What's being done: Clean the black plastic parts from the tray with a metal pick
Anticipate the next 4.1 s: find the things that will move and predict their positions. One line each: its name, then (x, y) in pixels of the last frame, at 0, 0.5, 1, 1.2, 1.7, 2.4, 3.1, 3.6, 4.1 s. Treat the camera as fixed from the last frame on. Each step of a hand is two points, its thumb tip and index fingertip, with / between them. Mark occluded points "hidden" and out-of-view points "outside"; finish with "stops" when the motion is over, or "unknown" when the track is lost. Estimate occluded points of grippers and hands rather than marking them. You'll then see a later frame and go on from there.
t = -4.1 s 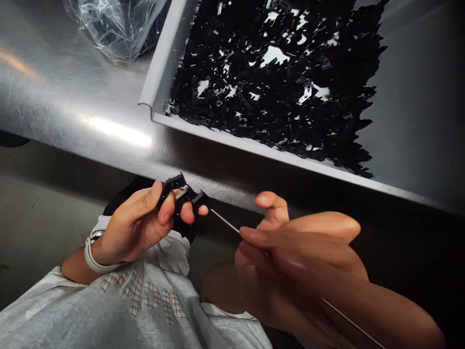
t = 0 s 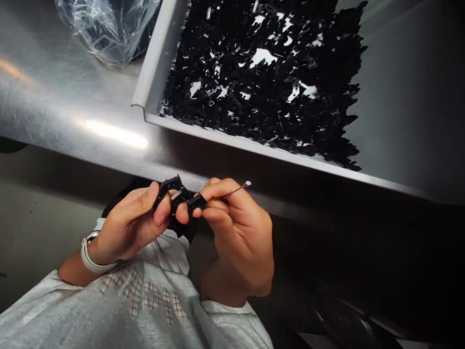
thin metal pick: (228, 195) (233, 192) (235, 186) (225, 195) (233, 193) (228, 192) (242, 214) (254, 222) (233, 194)
curved black plastic part: (169, 185) (171, 183) (172, 183) (176, 189) (178, 189) (187, 201) (189, 227) (193, 238) (189, 210)
curved black plastic part: (179, 198) (182, 195) (182, 196) (185, 201) (188, 201) hidden hidden hidden hidden
left hand: (172, 182)/(161, 223) (176, 180)/(162, 218) (175, 180)/(164, 222) (180, 182)/(168, 225) (182, 179)/(167, 225) (187, 185)/(175, 238) (182, 205)/(165, 270) (185, 214)/(163, 295) (187, 191)/(171, 249)
right hand: (201, 198)/(195, 205) (188, 199)/(200, 210) (193, 192)/(195, 184) (183, 198)/(191, 209) (196, 196)/(195, 198) (180, 212)/(200, 208) (203, 215)/(201, 234) (211, 234)/(208, 246) (212, 190)/(204, 215)

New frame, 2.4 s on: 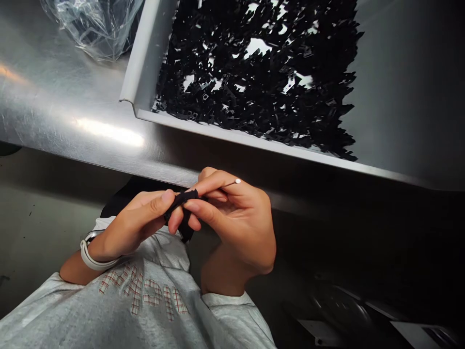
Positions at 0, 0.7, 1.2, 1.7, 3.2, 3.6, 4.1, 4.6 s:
thin metal pick: (222, 187) (236, 209) (248, 217) (227, 189) (238, 191) (227, 210) (229, 221) (220, 230)
curved black plastic part: (182, 198) (183, 225) (187, 236) (184, 207) (179, 184) (167, 171) (165, 179) (165, 182)
curved black plastic part: hidden hidden hidden hidden (183, 199) (176, 182) hidden hidden
curved black plastic part: hidden hidden hidden hidden (200, 197) (190, 179) (184, 174) hidden
left hand: (181, 182)/(170, 236) (176, 202)/(161, 269) (179, 211)/(158, 294) (181, 188)/(167, 247) (184, 175)/(162, 214) (167, 160)/(157, 199) (166, 166)/(187, 191) (166, 166)/(195, 178)
right hand: (174, 210)/(195, 205) (196, 212)/(196, 231) (203, 232)/(202, 243) (205, 185)/(199, 211) (215, 182)/(200, 192) (187, 211)/(198, 207) (177, 204)/(186, 199) (169, 207)/(179, 195)

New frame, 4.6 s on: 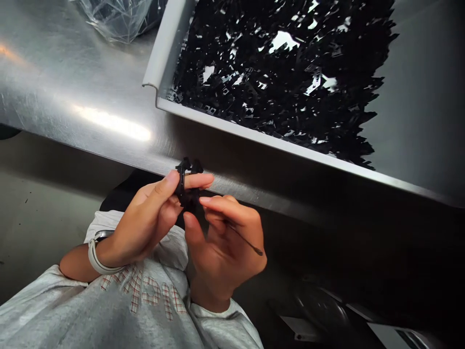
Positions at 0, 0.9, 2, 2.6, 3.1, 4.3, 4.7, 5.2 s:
thin metal pick: (241, 237) (228, 212) (183, 225) hidden hidden (246, 223) (224, 242) (231, 241)
curved black plastic part: (181, 180) (193, 173) (156, 191) (165, 204) (156, 212) (157, 218) stops
curved black plastic part: hidden hidden hidden (199, 179) (199, 182) (203, 185) (182, 197) (176, 196)
curved black plastic part: hidden hidden hidden (214, 168) (223, 172) hidden hidden (191, 177)
left hand: (184, 163)/(215, 179) (192, 184)/(219, 186) (149, 150)/(208, 166) (165, 162)/(203, 166) (167, 192)/(208, 167) (168, 197)/(211, 172) (168, 195)/(207, 161) (167, 191)/(209, 161)
right hand: (181, 207)/(196, 196) (187, 197)/(186, 207) (161, 194)/(159, 195) (193, 187)/(198, 178) (196, 188)/(201, 184) (199, 191)/(207, 183) (185, 212)/(186, 208) (176, 210)/(172, 211)

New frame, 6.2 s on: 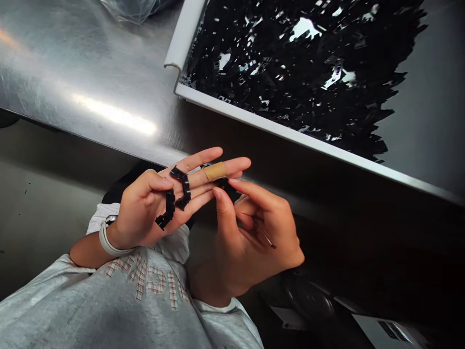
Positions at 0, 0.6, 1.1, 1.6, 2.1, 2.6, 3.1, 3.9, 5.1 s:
thin metal pick: (263, 236) (355, 285) (247, 255) (232, 236) (204, 243) (182, 248) (175, 249) hidden hidden
curved black plastic part: (168, 208) (171, 209) (172, 219) (170, 213) (167, 195) (169, 192) (167, 189) (166, 193) (164, 197)
curved black plastic part: (184, 186) (186, 187) (189, 196) (187, 191) (181, 178) (187, 181) (188, 186) (185, 183) (184, 181)
curved black plastic part: (227, 186) (314, 214) (212, 189) (206, 179) (196, 171) (201, 174) (201, 178) (197, 173) (196, 171)
left hand: (175, 180)/(224, 149) (177, 183)/(219, 140) (184, 192)/(225, 142) (185, 185)/(219, 145) (172, 153)/(200, 137) (179, 153)/(216, 141) (177, 162)/(220, 148) (173, 161)/(214, 138) (170, 172)/(202, 129)
right hand: (217, 190)/(229, 179) (313, 217)/(295, 221) (225, 207)/(216, 212) (199, 196)/(206, 206) (160, 209)/(172, 196) (160, 209)/(170, 193) (165, 212)/(165, 196) (191, 214)/(192, 204) (175, 220)/(169, 208)

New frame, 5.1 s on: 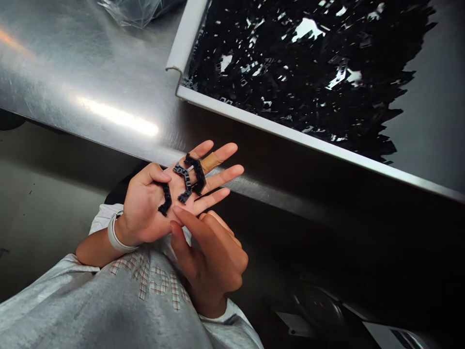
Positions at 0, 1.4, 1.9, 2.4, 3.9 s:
curved black plastic part: (166, 198) (165, 203) (143, 180) hidden hidden
left hand: (172, 173)/(204, 130) (169, 180)/(207, 131) (148, 146)/(146, 140) unknown
right hand: (177, 221)/(171, 209) (200, 203)/(215, 186) (197, 197)/(192, 186) (200, 196)/(189, 191) (217, 206)/(190, 201)

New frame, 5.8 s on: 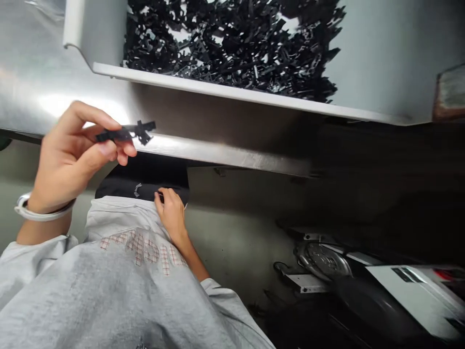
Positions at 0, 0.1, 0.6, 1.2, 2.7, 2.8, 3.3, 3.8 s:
thin metal pick: (185, 207) (183, 210) (182, 209) (159, 161) hidden hidden hidden hidden
small bunch of black plastic parts: (127, 134) (123, 146) (102, 167) (123, 167) (138, 159) (139, 161) (138, 160) (140, 167)
curved black plastic part: (160, 197) (158, 195) (146, 184) (143, 158) (156, 146) (160, 155) (163, 154) (165, 151)
left hand: (118, 147)/(109, 131) (113, 154)/(110, 142) (97, 173)/(93, 165) (126, 176)/(116, 168) (122, 155)/(145, 170) (125, 152)/(143, 168) (138, 155)/(141, 159) (136, 164)/(147, 181)
right hand: (151, 194)/(153, 190) (140, 195)/(143, 187) (133, 186)/(136, 182) (141, 161)/(145, 165) (142, 155)/(149, 157) (143, 158)/(148, 157) (149, 158)/(150, 164) (145, 160)/(156, 168)

